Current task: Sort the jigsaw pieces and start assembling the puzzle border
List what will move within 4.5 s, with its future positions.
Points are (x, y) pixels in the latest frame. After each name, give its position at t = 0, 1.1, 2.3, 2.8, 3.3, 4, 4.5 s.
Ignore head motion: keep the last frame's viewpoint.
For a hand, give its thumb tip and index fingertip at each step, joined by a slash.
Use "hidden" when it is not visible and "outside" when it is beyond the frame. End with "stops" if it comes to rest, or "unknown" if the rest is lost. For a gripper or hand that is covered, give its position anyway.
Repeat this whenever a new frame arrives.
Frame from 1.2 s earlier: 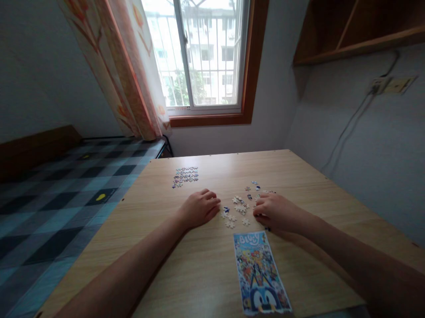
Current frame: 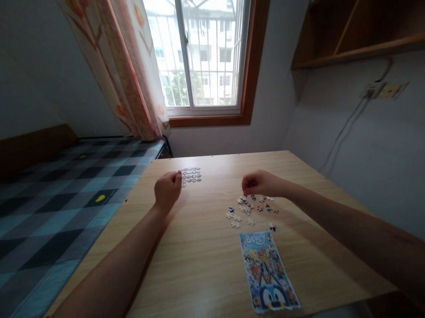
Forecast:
blue and purple jigsaw piece: (244, 193) (193, 189) (188, 188) stops
gray-blue jigsaw piece: hidden hidden hidden hidden hidden (242, 197) (241, 186)
left hand: (179, 172)/(178, 185) (139, 179)/(144, 187) (141, 179)/(145, 188) (143, 179)/(146, 187) (146, 177)/(148, 184) stops
right hand: (245, 196)/(247, 193) (196, 188)/(193, 190) (194, 189)/(189, 189) (194, 186)/(189, 186) (246, 195)/(239, 195) (245, 197)/(241, 198) (246, 185)/(243, 188)

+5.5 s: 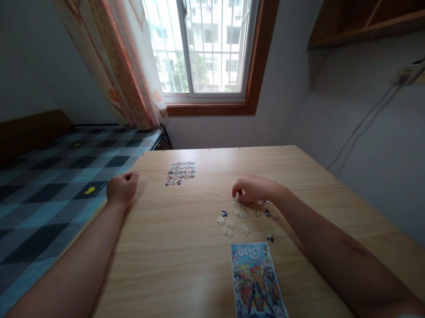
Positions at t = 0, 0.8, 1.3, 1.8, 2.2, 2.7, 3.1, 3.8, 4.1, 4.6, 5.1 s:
pale turquoise jigsaw piece: (236, 199) (230, 196) stops
navy and white jigsaw piece: (270, 238) (270, 238) (270, 238) (270, 238) (270, 238) (271, 234) (245, 203) (187, 190) (185, 190) (184, 184) (184, 184)
left hand: (136, 173)/(136, 176) (137, 172)/(136, 175) (136, 172)/(135, 175) (137, 172)/(137, 175) (138, 173)/(137, 175) (138, 173)/(140, 176) (137, 173)/(140, 176) (133, 174)/(136, 182) stops
right hand: (240, 200)/(233, 199) (233, 193)/(230, 195) (237, 191)/(231, 193) (283, 208)/(275, 204) (287, 250)/(276, 242) (277, 240)/(273, 240) (249, 205)/(246, 207) (195, 184)/(188, 187) (191, 191)/(189, 195) (192, 186)/(187, 189) (191, 186)/(187, 188)

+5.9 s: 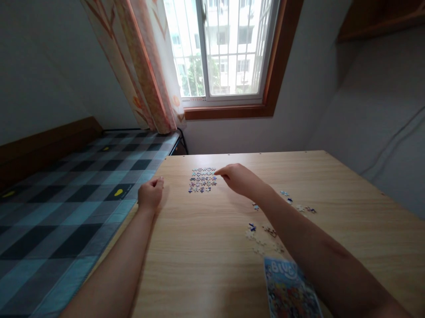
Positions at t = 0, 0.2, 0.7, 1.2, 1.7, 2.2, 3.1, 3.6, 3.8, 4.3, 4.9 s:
pale turquoise jigsaw piece: (256, 206) (256, 206) (251, 206) (222, 198) (215, 190) stops
left hand: (162, 179)/(163, 187) (162, 179)/(163, 186) (162, 179)/(163, 186) (163, 178)/(164, 186) (164, 179)/(165, 187) (164, 179)/(166, 187) (165, 179)/(166, 187) (184, 182)/(179, 191) (201, 190)/(193, 196) (225, 206)/(215, 211) (252, 203)/(247, 214)
right hand: (224, 176)/(213, 176) (238, 172)/(232, 175) (251, 205)/(253, 203) (223, 196)/(228, 199) (218, 187)/(224, 191) (219, 190)/(215, 190) (227, 169)/(223, 164) (294, 168)/(287, 165) (340, 174)/(334, 172) (340, 178)/(335, 173) (330, 184)/(327, 180)

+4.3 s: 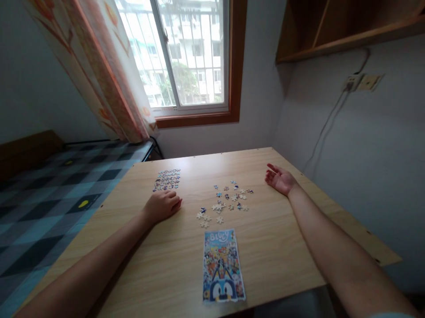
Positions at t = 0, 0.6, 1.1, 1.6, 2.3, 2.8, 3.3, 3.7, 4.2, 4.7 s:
left hand: (181, 200)/(174, 206) (204, 194)/(200, 204) (217, 209)/(221, 207) (215, 206)/(217, 209) (207, 198)/(210, 200) (203, 202)/(208, 205) (204, 205)/(209, 209) (203, 203)/(208, 207) (198, 199)/(206, 200) (204, 201)/(210, 206)
right hand: (273, 168)/(269, 165) (263, 173)/(262, 171) (233, 213)/(223, 205) (235, 207)/(230, 209) (233, 212)/(234, 211) (233, 206)/(233, 209) (235, 204)/(235, 209) (241, 195)/(239, 197) (250, 187)/(244, 186) (253, 187)/(247, 187)

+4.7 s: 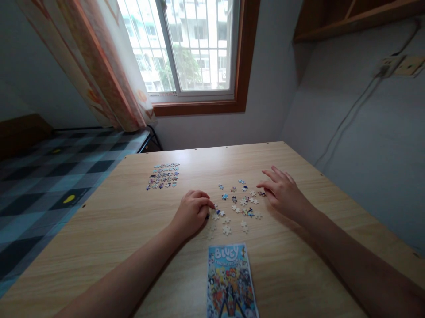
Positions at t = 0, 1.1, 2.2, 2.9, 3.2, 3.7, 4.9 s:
left hand: (206, 205)/(214, 210) (221, 224)/(226, 202) (220, 219)/(224, 203) (221, 220)/(224, 202) unknown
right hand: (266, 189)/(258, 188) (255, 198)/(246, 187) (251, 203)/(242, 199) (268, 189)/(260, 186) (267, 193)/(260, 193) (262, 215)/(259, 215) (247, 218)/(239, 218)

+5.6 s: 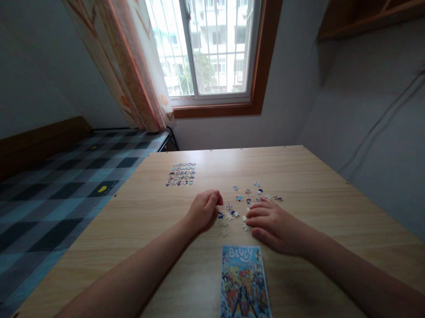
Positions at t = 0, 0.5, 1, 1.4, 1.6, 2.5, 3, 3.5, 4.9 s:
dark multicolored jigsaw piece: hidden hidden (233, 210) (236, 207) (222, 193) (152, 183) (157, 180) (168, 167) (169, 168)
left hand: (218, 192)/(220, 207) (224, 197)/(221, 209) (230, 206)/(231, 210) (236, 210)/(237, 214) (220, 195)/(220, 201) (149, 181)/(149, 181) (156, 179)/(157, 178) (165, 168)/(168, 167) (167, 168)/(168, 166)
right hand: (253, 232)/(246, 231) (254, 228)/(246, 223) (256, 228)/(243, 213) (255, 234)/(240, 214) (263, 216)/(252, 200) (289, 183)/(282, 181) (298, 182)/(293, 177) (293, 183)/(288, 180) (287, 187)/(282, 187)

